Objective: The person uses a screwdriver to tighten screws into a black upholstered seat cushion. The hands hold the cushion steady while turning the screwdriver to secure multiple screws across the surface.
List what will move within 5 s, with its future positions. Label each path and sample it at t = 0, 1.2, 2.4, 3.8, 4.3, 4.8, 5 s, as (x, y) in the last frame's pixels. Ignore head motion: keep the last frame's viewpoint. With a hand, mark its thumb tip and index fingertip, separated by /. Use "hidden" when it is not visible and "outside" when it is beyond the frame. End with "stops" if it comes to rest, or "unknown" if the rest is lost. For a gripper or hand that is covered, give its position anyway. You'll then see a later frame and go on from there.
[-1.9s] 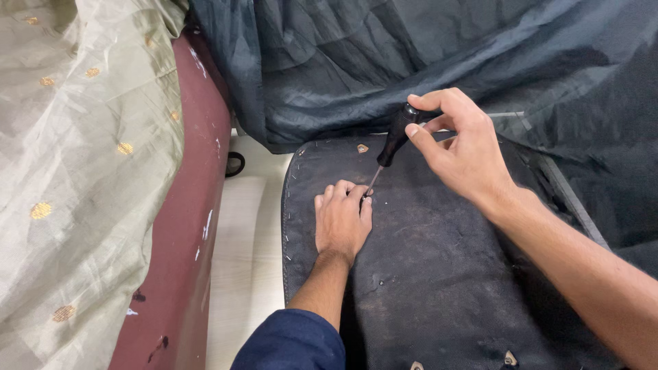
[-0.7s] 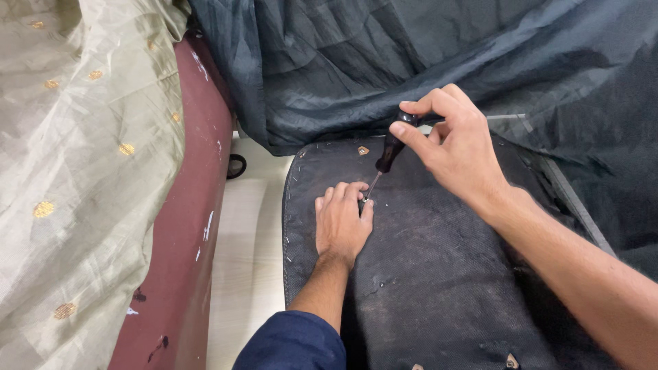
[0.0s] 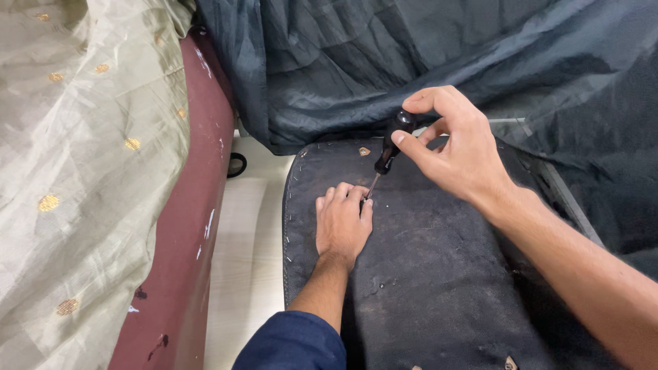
black-handled screwdriver: (389, 153) (385, 154) (389, 162) (399, 164) (404, 164) (396, 158) (399, 158)
right hand: (399, 135)/(410, 106) (402, 134)/(396, 101) (396, 154)/(390, 122) (396, 154)/(407, 140) (411, 152)/(411, 139) (390, 145)/(404, 129) (406, 138)/(416, 126)

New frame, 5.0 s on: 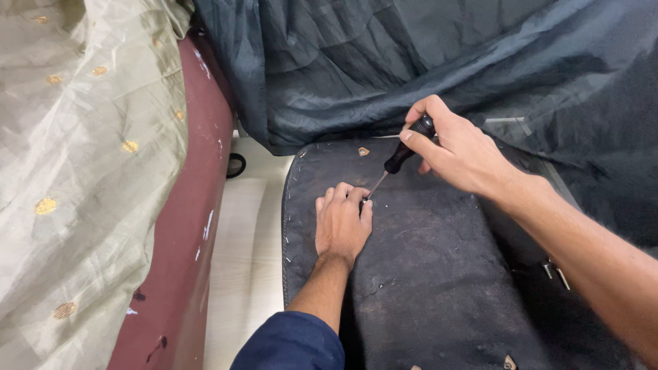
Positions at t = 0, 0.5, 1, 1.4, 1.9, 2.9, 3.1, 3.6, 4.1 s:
right hand: (405, 137)/(416, 125) (382, 141)/(385, 134) (400, 136)/(401, 129) (397, 137)/(414, 130) (403, 138)/(396, 130) (394, 139)/(397, 123) (394, 134)/(403, 124) (393, 135)/(394, 106) (399, 135)/(396, 117)

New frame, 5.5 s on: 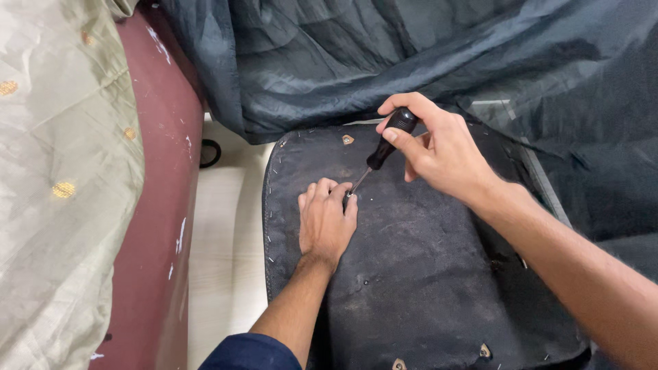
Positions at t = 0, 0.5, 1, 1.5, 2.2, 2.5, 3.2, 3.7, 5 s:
black-handled screwdriver: (382, 151) (384, 154) (409, 179) (530, 222) (539, 241) (537, 234) (510, 227) (539, 238) (513, 248)
silver screw: (349, 194) (351, 194) (354, 194) (367, 196) stops
silver screw: (524, 263) (524, 263) (524, 263) (524, 263) (536, 262) (534, 262) (499, 243) (511, 254) hidden
silver screw: hidden hidden hidden (532, 264) (532, 264) (527, 256) (520, 251) (515, 247) hidden
left hand: (354, 197)/(349, 184) (363, 201)/(349, 185) (358, 203)/(350, 187) (430, 230)/(432, 214) (526, 269)/(520, 252) (518, 262)/(509, 255) (482, 247)/(489, 225) (499, 257)/(504, 246) (499, 277)/(492, 242)
right hand: (387, 134)/(385, 112) (378, 140)/(394, 119) (423, 176)/(429, 155) (557, 162)/(533, 170) (526, 256)/(531, 240) (526, 249)/(529, 229) (486, 242)/(499, 243) (520, 252)/(524, 248) (499, 264)/(513, 256)

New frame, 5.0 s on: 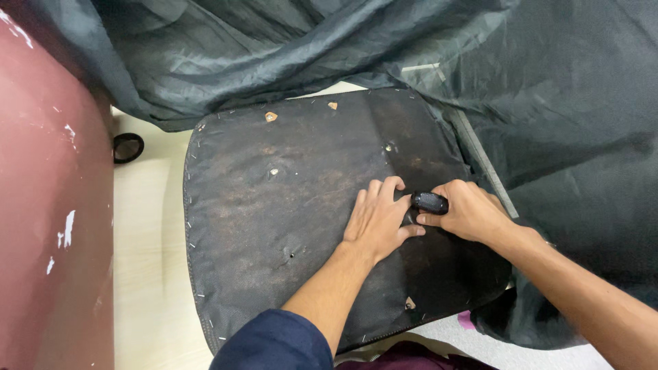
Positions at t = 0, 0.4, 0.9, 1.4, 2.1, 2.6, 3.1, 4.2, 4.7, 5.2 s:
black-handled screwdriver: (432, 203) (430, 206) (431, 208) (432, 206) (434, 203) (443, 186) (480, 172) (465, 179) (463, 174) (458, 173)
left hand: (421, 233)/(413, 201) (427, 238)/(411, 187) (426, 238)/(410, 188) (423, 237)/(409, 188) (426, 236)/(411, 187) (425, 238)/(409, 187) (426, 229)/(417, 219) stops
right hand: (420, 221)/(434, 211) (416, 218)/(434, 211) (420, 227)/(432, 207) (416, 218)/(438, 215) (416, 219)/(436, 209) (427, 197)/(437, 197) (478, 159)/(503, 105) (471, 172)/(506, 137) (473, 169)/(496, 136) (470, 163)/(483, 129)

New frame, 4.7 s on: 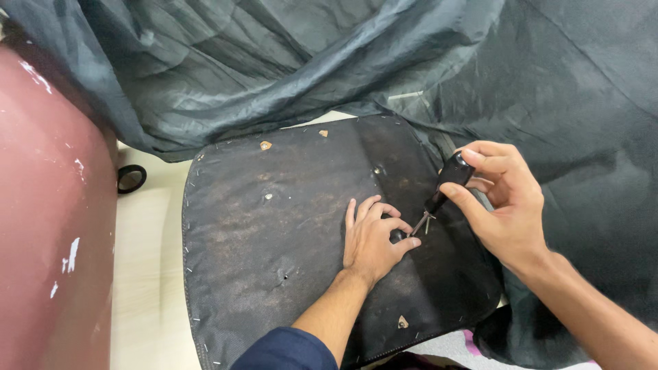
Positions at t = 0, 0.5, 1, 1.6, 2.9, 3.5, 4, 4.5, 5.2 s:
right hand: (450, 188)/(467, 157) (446, 183)/(454, 152) (456, 187)/(462, 156) (453, 189)/(465, 171) (462, 189)/(466, 162) (460, 200)/(473, 178) (456, 199)/(468, 168) (451, 193)/(468, 161) (467, 190)/(477, 166)

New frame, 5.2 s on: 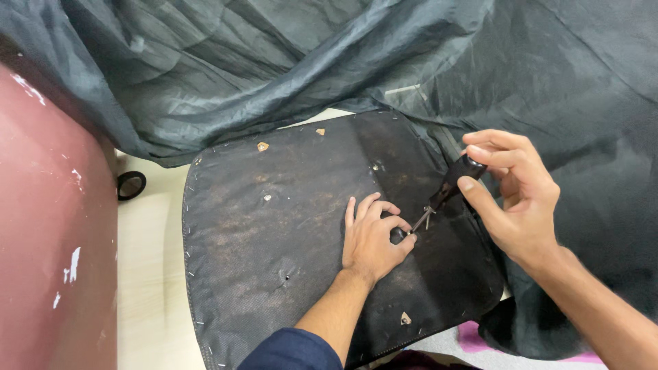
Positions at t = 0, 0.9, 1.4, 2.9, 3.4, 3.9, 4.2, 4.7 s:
right hand: (463, 182)/(472, 157) (457, 179)/(469, 156) (456, 191)/(468, 162) (453, 190)/(459, 158) (452, 190)/(456, 157) (455, 183)/(461, 159) (448, 185)/(461, 157) (444, 187)/(455, 159)

